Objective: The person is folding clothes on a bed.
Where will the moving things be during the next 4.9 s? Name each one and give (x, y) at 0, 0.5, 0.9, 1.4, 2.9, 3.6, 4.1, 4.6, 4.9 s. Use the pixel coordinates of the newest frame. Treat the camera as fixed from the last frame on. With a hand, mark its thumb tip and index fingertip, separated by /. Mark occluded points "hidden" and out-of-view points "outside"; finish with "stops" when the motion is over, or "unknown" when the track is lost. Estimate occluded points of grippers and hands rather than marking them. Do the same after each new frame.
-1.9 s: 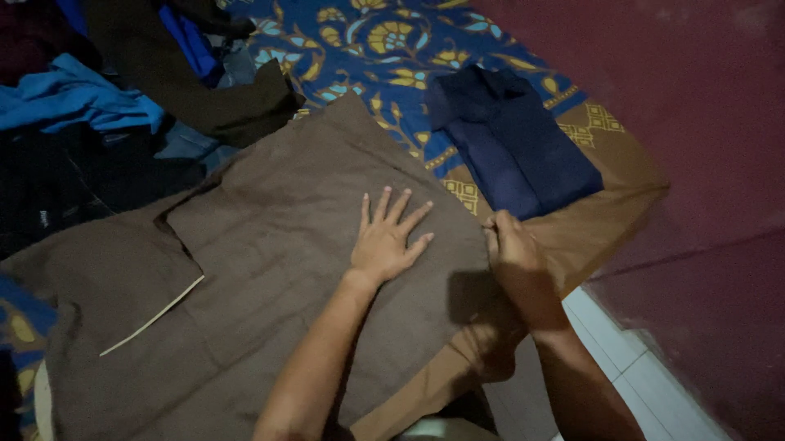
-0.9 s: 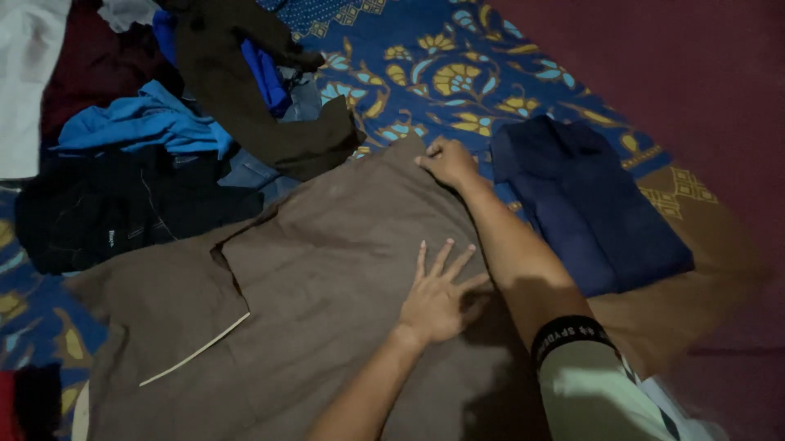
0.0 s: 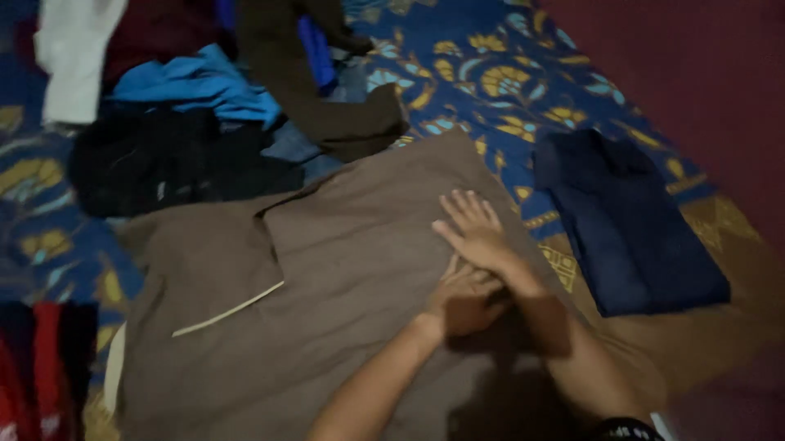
brown embroidered shirt with cream collar: (343, 288) (343, 288) (343, 288) (357, 322) (332, 279) (320, 297) (313, 313) stops
left hand: (502, 304)/(510, 271) (267, 370)/(254, 328) outside outside (81, 379)/(111, 370) outside/(109, 416) outside/(207, 421) (317, 390)/(293, 350) (244, 421)/(215, 398)
right hand: (438, 230)/(443, 198) (437, 233)/(453, 196) (471, 330)/(468, 287) (516, 431)/(502, 344) (482, 256)/(500, 235) (517, 279)/(522, 245) (469, 293)/(480, 266) (384, 319)/(399, 273) (432, 285)/(459, 243)

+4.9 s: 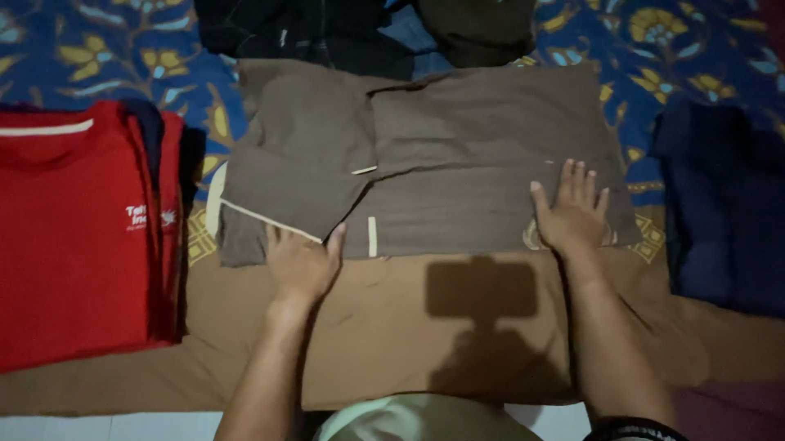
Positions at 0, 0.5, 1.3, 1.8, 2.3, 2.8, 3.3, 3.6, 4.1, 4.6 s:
left hand: (341, 230)/(319, 205) (288, 224)/(261, 201) (261, 229)/(246, 208) (252, 190)/(249, 194) (271, 195)/(259, 190) (274, 204)/(247, 156) (352, 222)/(341, 183) (346, 199)/(328, 182) (279, 96)/(259, 96) (263, 18)/(267, 25)
right hand: (534, 186)/(572, 160) (348, 221)/(374, 202) (355, 214)/(377, 218) (365, 214)/(360, 209) (361, 226)/(366, 225) (360, 225)/(379, 224) (365, 217)/(367, 194) (431, 162)/(433, 135) (487, 96)/(503, 65) (489, 98)/(501, 59)

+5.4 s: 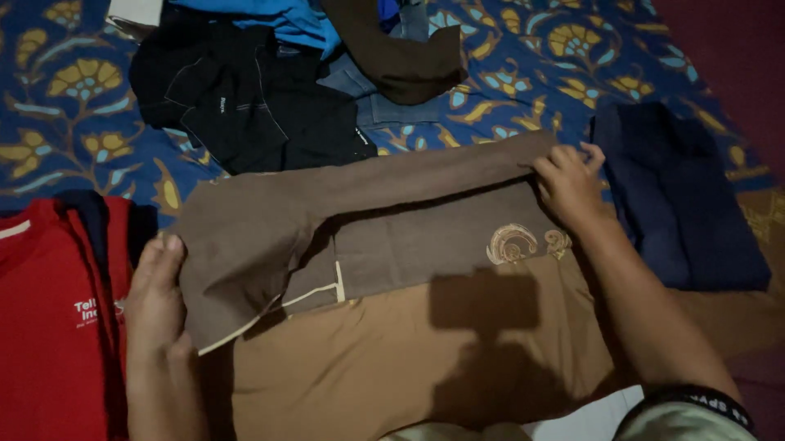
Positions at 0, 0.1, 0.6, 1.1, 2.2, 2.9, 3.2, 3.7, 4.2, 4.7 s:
brown embroidered shirt with cream collar: (374, 220) (375, 224) (370, 241) (377, 232) (378, 234) (378, 234) (387, 233) (371, 245) (380, 237) (373, 235)
left hand: (169, 240)/(183, 241) (175, 260)/(187, 263) (204, 314)/(206, 326) (211, 207)/(202, 186) (328, 236)/(315, 196) (238, 251)/(232, 222) (233, 251)/(232, 230) (215, 283)/(237, 271) (210, 257)/(228, 253) (221, 256)/(219, 268)
right hand: (542, 179)/(536, 166) (547, 191)/(539, 179) (543, 215)/(533, 203) (521, 154)/(523, 135) (406, 209)/(422, 165) (452, 194)/(467, 155) (300, 371)/(284, 308) (283, 363)/(262, 341) (278, 237)/(276, 224) (272, 276)/(270, 260)

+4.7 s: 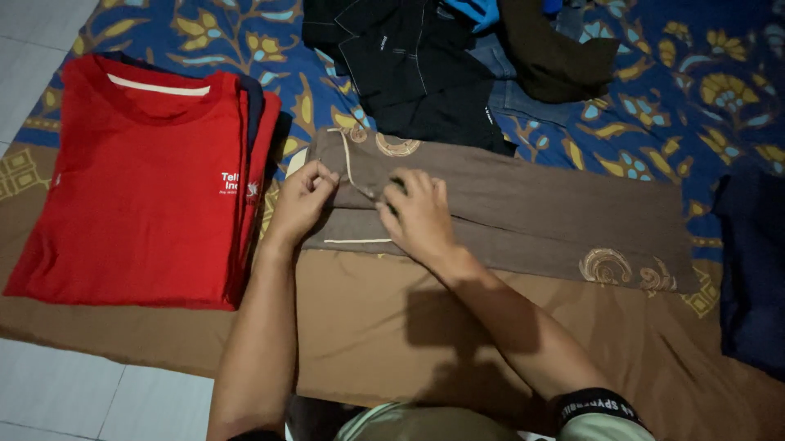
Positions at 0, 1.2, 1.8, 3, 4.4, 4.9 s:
brown embroidered shirt with cream collar: (485, 208) (483, 211) (483, 211) (445, 190) (390, 202) (390, 202)
left hand: (337, 176)/(332, 186) (374, 192)/(383, 182) (412, 207)/(413, 169) (438, 153)/(471, 150) (392, 193)/(392, 163) (378, 171)/(367, 136)
right hand: (379, 210)/(385, 195) (401, 198)/(405, 163) (560, 191)/(584, 167) (524, 160)/(524, 124) (402, 210)/(403, 177) (429, 259)/(427, 209)

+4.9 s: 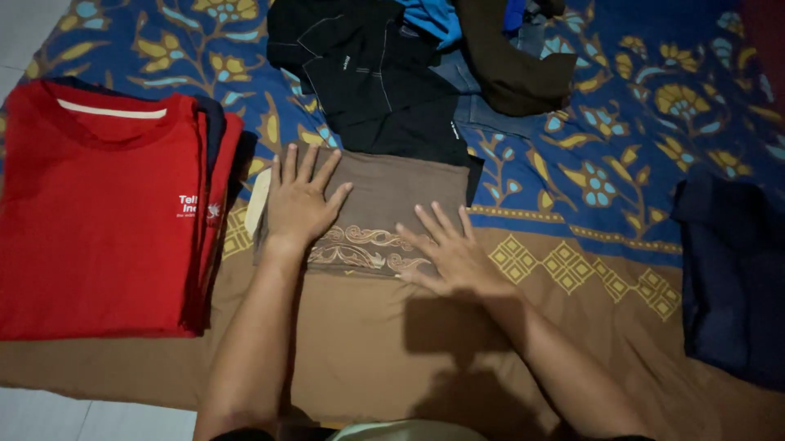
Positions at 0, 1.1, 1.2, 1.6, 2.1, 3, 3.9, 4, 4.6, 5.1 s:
brown embroidered shirt with cream collar: (365, 217) (339, 236) (353, 280) (452, 303) (404, 265) (392, 273) (406, 264) (415, 265) (652, 305) (646, 316)
left hand: (349, 187)/(337, 151) (345, 209)/(386, 192) (323, 200)/(401, 187) (400, 245)/(444, 193) (348, 186)/(378, 180) (348, 202)/(360, 198) (368, 209)/(370, 187) (366, 203)/(381, 192) (590, 242)/(609, 223) (607, 273)/(603, 258)
right hand: (404, 276)/(401, 224) (383, 335)/(335, 311) (358, 398)/(289, 378) (376, 388)/(357, 371) (395, 361)/(394, 358) (396, 225)/(396, 186) (433, 252)/(449, 221) (446, 255)/(446, 228) (707, 307)/(713, 271) (713, 328)/(776, 309)

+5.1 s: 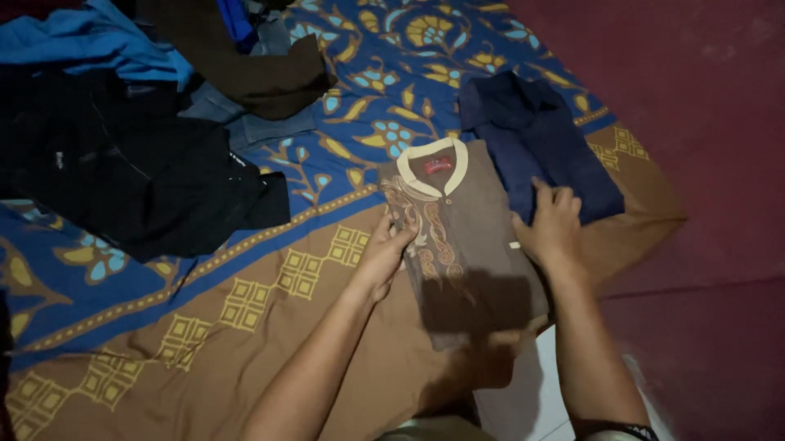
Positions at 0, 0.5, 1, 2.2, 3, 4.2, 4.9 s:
brown embroidered shirt with cream collar: (464, 243) (454, 259) (454, 256) (456, 238) stops
black garment with white stitching: (116, 165) (116, 165) (116, 165) (116, 165) (112, 210) (119, 207) (123, 213)
left hand: (416, 229)/(414, 216) (409, 225)/(406, 219) (405, 220)/(402, 200) (237, 247)/(230, 232) (139, 289)/(69, 276) (76, 264)/(17, 254) (55, 286)/(62, 279)
right hand: (515, 217)/(537, 177) (533, 237)/(529, 210) (526, 227)/(536, 208) (291, 253)/(287, 206) (222, 263)/(230, 248) (225, 281)/(224, 262) (233, 276)/(235, 256)

